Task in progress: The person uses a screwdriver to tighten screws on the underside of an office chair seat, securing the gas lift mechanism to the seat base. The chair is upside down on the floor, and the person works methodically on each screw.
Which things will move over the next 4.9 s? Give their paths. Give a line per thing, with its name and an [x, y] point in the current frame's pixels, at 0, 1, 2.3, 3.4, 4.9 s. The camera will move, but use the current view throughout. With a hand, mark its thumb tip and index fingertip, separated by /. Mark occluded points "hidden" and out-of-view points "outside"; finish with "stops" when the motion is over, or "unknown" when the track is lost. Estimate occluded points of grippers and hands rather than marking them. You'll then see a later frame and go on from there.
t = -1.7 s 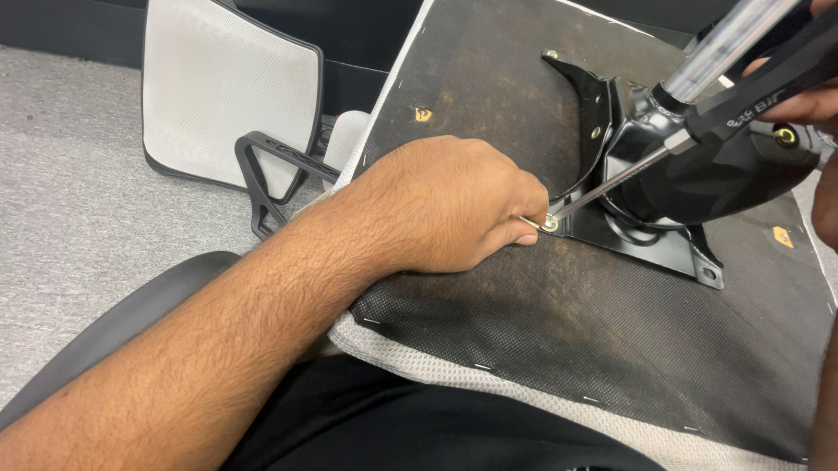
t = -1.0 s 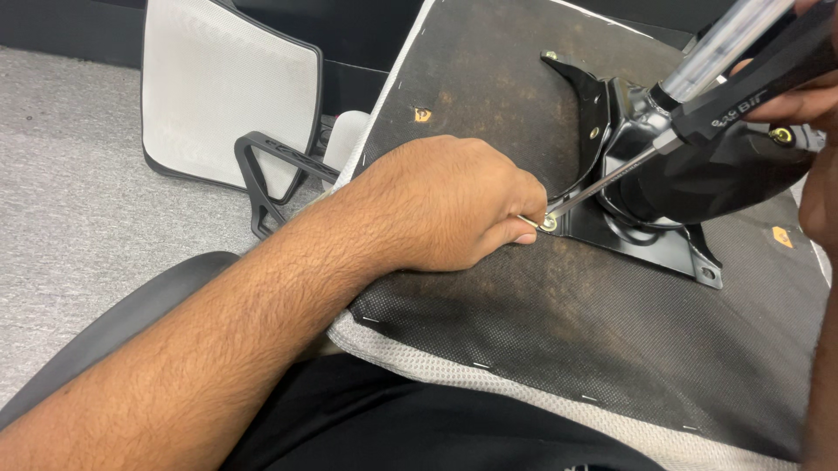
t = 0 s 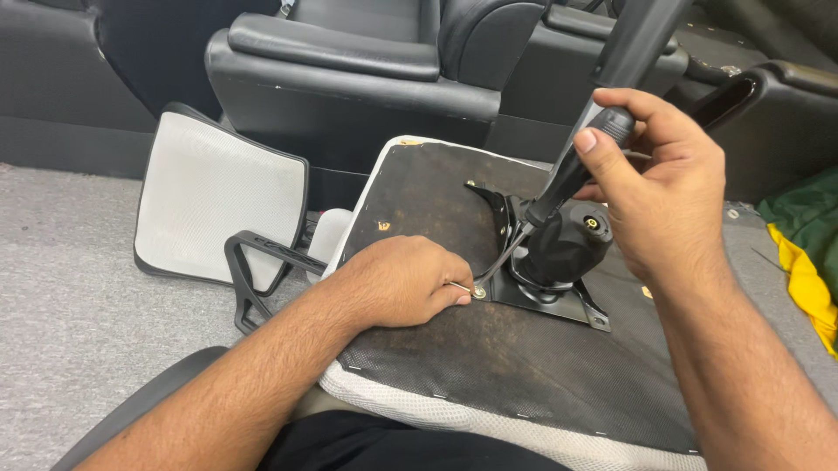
black-handled screwdriver: [553, 199] [546, 196] [541, 196] [516, 201] [528, 210]
right hand: [581, 136]/[593, 98] [544, 176]/[599, 85] [534, 178]/[583, 96] [508, 189]/[528, 92] [519, 141]/[564, 128]

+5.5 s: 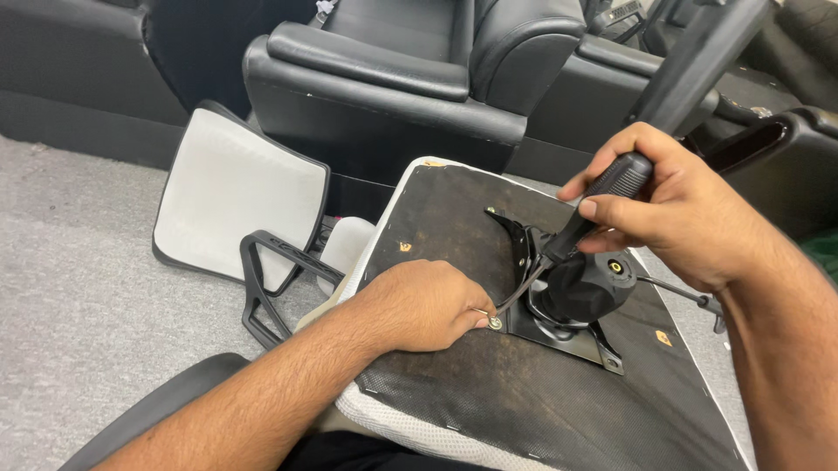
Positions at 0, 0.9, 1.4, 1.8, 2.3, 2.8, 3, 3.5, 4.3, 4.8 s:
black-handled screwdriver: [568, 238] [566, 230] [553, 234] [550, 239] [583, 241] [591, 253] [590, 253] [624, 254] [611, 249] [596, 248]
right hand: [591, 198]/[594, 173] [555, 173]/[648, 177] [552, 192]/[595, 192] [550, 215]/[562, 190] [604, 228]/[656, 159] [616, 229]/[616, 202] [622, 232]/[615, 205] [660, 231]/[647, 218] [646, 224]/[641, 211] [638, 233]/[625, 197]

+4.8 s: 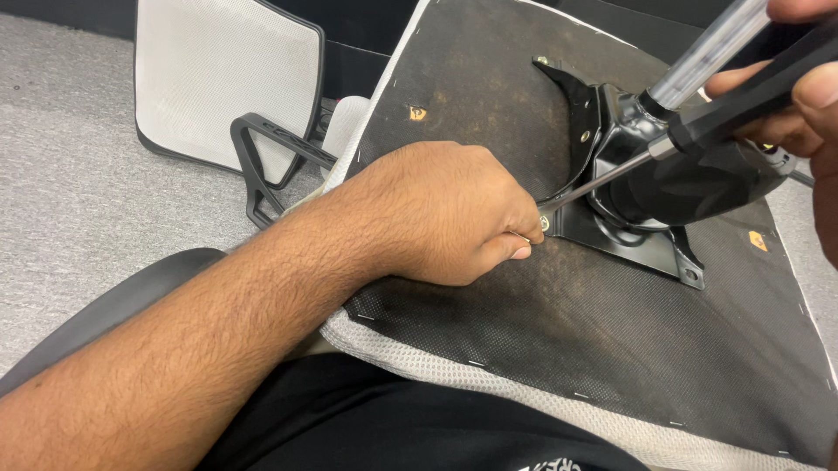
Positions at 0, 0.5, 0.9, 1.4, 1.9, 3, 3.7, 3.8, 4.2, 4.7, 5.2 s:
black-handled screwdriver: [699, 128] [691, 124] [687, 123] [670, 125] [656, 109] [650, 112] [639, 110] [642, 109] [657, 100] [639, 102] [671, 95]
brass screw with washer: [543, 222] [543, 222] [542, 222] [537, 222] [526, 228] stops
right hand: [790, 98]/[770, 40] [769, 77]/[709, 90] [771, 76]/[698, 88] [739, 21]/[722, 35] [710, 24]/[722, 23] [697, 13]/outside outside outside [685, 44]/[714, 23] outside [697, 39]/outside

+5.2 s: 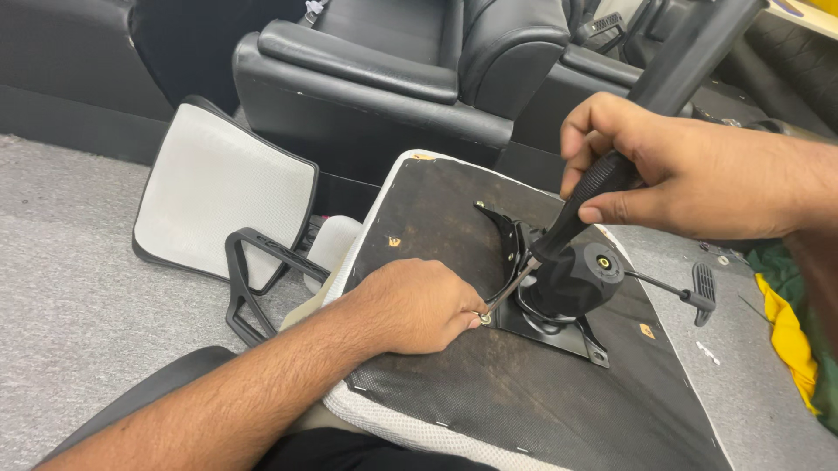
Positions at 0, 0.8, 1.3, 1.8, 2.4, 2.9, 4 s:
black-handled screwdriver: [554, 239] [550, 233] [562, 238] [619, 247] [616, 342] stops
left hand: [475, 320]/[477, 319] [474, 319]/[474, 319] [476, 321]/[477, 320] [482, 321]/[478, 313] [501, 323]/[480, 313] [496, 321]/[486, 317] [487, 319]/[477, 313]
right hand: [559, 215]/[550, 162] [561, 199]/[563, 164] [577, 190]/[614, 153] [674, 194]/[695, 167] [649, 271]/[630, 255] [644, 269]/[626, 255] [648, 264]/[627, 252]

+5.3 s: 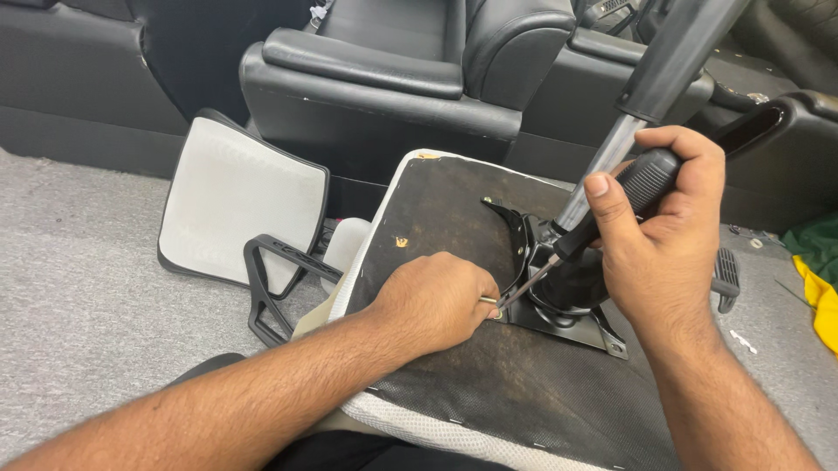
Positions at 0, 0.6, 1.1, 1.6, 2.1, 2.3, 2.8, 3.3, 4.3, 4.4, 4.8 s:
black-handled screwdriver: [579, 238] [576, 234] [565, 226] [570, 226] [568, 224] [567, 225] [565, 225] [568, 228] [575, 224] [571, 221] [565, 227]
right hand: [590, 175]/[643, 139] [596, 180]/[641, 134] [578, 198]/[624, 122] [572, 176]/[634, 147] [561, 171]/[634, 149] [591, 159]/[626, 149] [593, 168]/[604, 130] [593, 155]/[625, 125] [613, 157]/[623, 125] [603, 160]/[622, 125] [605, 154]/[619, 127]

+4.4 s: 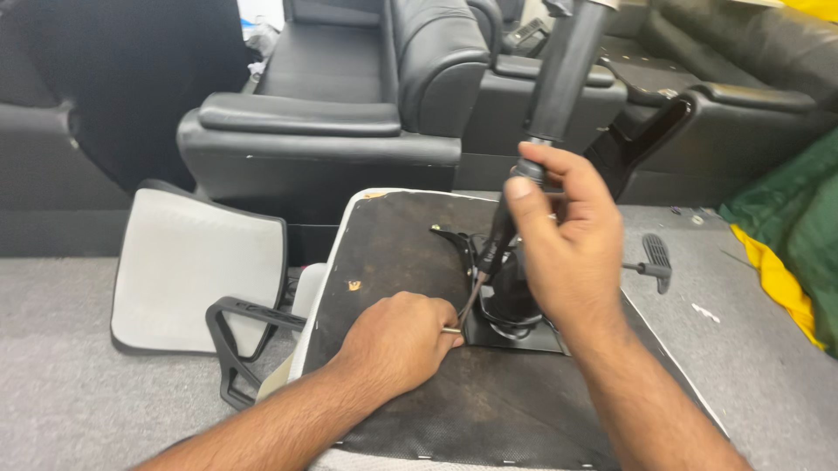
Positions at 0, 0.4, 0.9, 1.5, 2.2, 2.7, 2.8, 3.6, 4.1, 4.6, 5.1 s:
black-handled screwdriver: [498, 243] [497, 249] [498, 248] [489, 246] [488, 251] [483, 251] [484, 251] [483, 244] [481, 245] [493, 244] [496, 243]
right hand: [513, 185]/[525, 152] [517, 178]/[525, 152] [510, 176]/[527, 160] [491, 172]/[511, 154] [465, 185]/[514, 162] [471, 192]/[509, 159] [470, 194]/[517, 167] [480, 190]/[494, 150] [473, 200]/[489, 154] [493, 194]/[525, 157] [519, 176]/[523, 153]

